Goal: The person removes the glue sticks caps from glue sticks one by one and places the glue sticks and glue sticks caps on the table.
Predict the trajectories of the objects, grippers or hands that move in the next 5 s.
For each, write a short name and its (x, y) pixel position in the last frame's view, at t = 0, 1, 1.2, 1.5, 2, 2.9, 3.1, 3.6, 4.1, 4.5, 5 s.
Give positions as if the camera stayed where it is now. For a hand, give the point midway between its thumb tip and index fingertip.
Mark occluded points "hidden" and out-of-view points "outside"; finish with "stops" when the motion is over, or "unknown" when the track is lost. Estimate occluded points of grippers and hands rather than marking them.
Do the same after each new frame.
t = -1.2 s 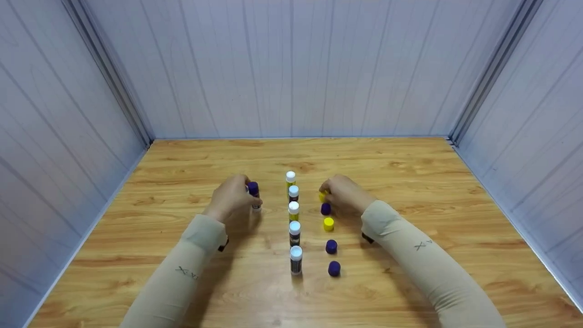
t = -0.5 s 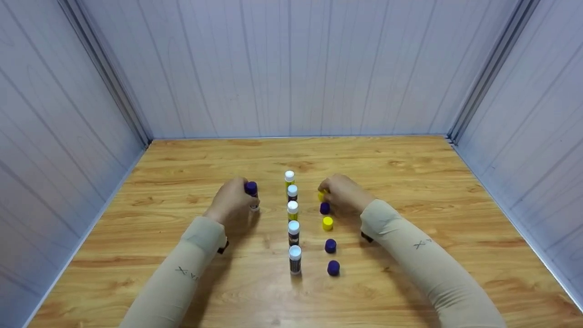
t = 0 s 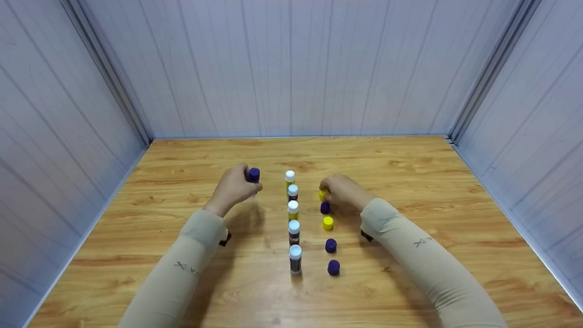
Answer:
purple glue stick: (254, 185) (277, 171) (285, 174) (295, 179) (304, 185) (306, 187) (305, 186) (305, 187) (304, 187) (286, 180) (273, 176)
purple glue stick cap: (253, 173) (287, 161) (297, 166) (308, 177) (320, 185) (318, 186) (317, 185) (318, 187) (316, 186) (331, 181) (336, 176)
left hand: (254, 182) (278, 172) (288, 173) (297, 178) (307, 183) (303, 183) (303, 182) (301, 184) (299, 185) (282, 183) (266, 177)
right hand: (319, 192) (319, 173) (319, 172) (317, 177) (316, 183) (313, 186) (313, 185) (314, 187) (312, 187) (326, 180) (332, 177)

